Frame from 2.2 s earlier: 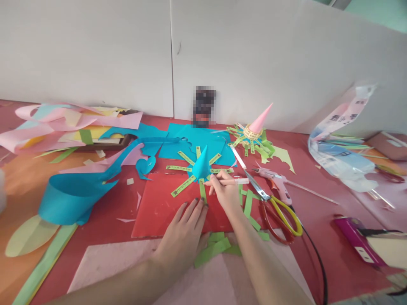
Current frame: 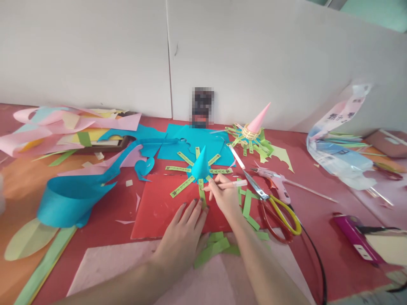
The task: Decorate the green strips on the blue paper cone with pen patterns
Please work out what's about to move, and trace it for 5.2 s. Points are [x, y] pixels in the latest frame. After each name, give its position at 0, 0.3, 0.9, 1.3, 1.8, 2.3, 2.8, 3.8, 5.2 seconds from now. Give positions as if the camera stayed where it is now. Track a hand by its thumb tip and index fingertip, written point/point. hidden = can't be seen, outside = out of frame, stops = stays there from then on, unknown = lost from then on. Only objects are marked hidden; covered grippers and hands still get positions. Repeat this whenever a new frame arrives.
blue paper cone with green strips: [200, 166] [200, 166] [200, 166] [200, 166] [200, 166] [200, 166] [200, 166] [200, 166] [197, 156]
pale pink pen: [226, 186] [226, 185] [238, 186] [227, 186] [226, 186] [226, 185] [230, 186] [226, 186] [208, 154]
right hand: [209, 179]/[215, 190] [210, 178]/[216, 190] [221, 174]/[223, 187] [211, 178]/[216, 190] [209, 179]/[214, 190] [210, 180]/[216, 190] [215, 176]/[219, 189] [211, 180]/[216, 193] [197, 147]/[199, 142]

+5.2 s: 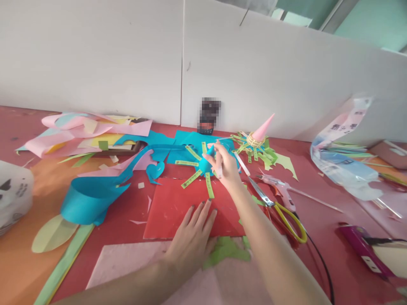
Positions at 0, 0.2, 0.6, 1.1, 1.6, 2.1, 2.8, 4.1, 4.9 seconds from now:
pale pink pen: [218, 160] [228, 164] [237, 191] [239, 194] [235, 189] stops
right hand: [207, 154]/[209, 149] [218, 155]/[220, 149] [228, 179]/[223, 180] [226, 178]/[218, 180] [219, 180]/[224, 190] [218, 181]/[224, 192] stops

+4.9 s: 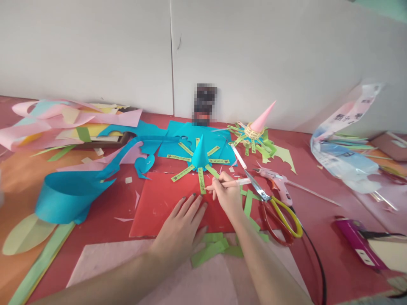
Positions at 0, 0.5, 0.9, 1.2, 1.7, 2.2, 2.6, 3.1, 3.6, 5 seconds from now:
pale pink pen: [228, 184] [228, 188] [229, 188] [229, 188] [228, 188] [229, 188] [228, 188] [229, 188] [228, 188] [246, 185]
right hand: [214, 177]/[219, 188] [211, 180]/[218, 192] [215, 180]/[219, 191] [213, 182]/[219, 193] [212, 180]/[218, 191] [214, 181]/[220, 192] [213, 181]/[218, 192] [214, 181]/[219, 192] [213, 181]/[218, 192] [237, 171]/[231, 172]

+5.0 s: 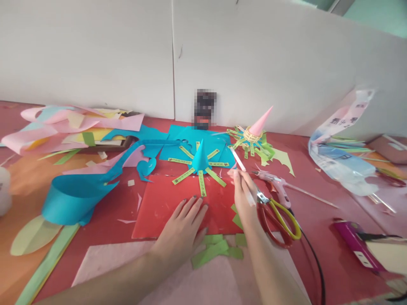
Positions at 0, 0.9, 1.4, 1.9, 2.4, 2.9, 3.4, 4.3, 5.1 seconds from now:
pale pink pen: [245, 187] [255, 186] [252, 188] [250, 190] [247, 192] [229, 186] [229, 186] [237, 178] [227, 180]
left hand: [205, 226]/[208, 207] [206, 138]/[200, 140] [217, 149]/[215, 148] [210, 148]/[206, 132] [201, 210]/[205, 197] [201, 218]/[204, 204] [201, 218]/[203, 206] stops
right hand: [237, 174]/[231, 174] [247, 172]/[240, 171] unknown

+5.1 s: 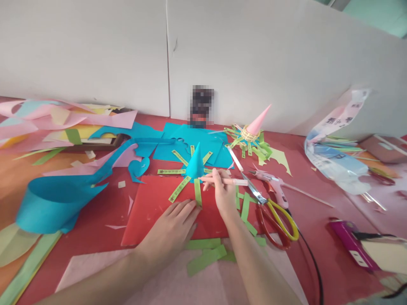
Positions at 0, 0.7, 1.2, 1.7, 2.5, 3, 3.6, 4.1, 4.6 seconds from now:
pale pink pen: [224, 180] [241, 177] [221, 179] stops
right hand: [214, 169]/[209, 178] [235, 165]/[228, 173] [208, 171]/[212, 181] stops

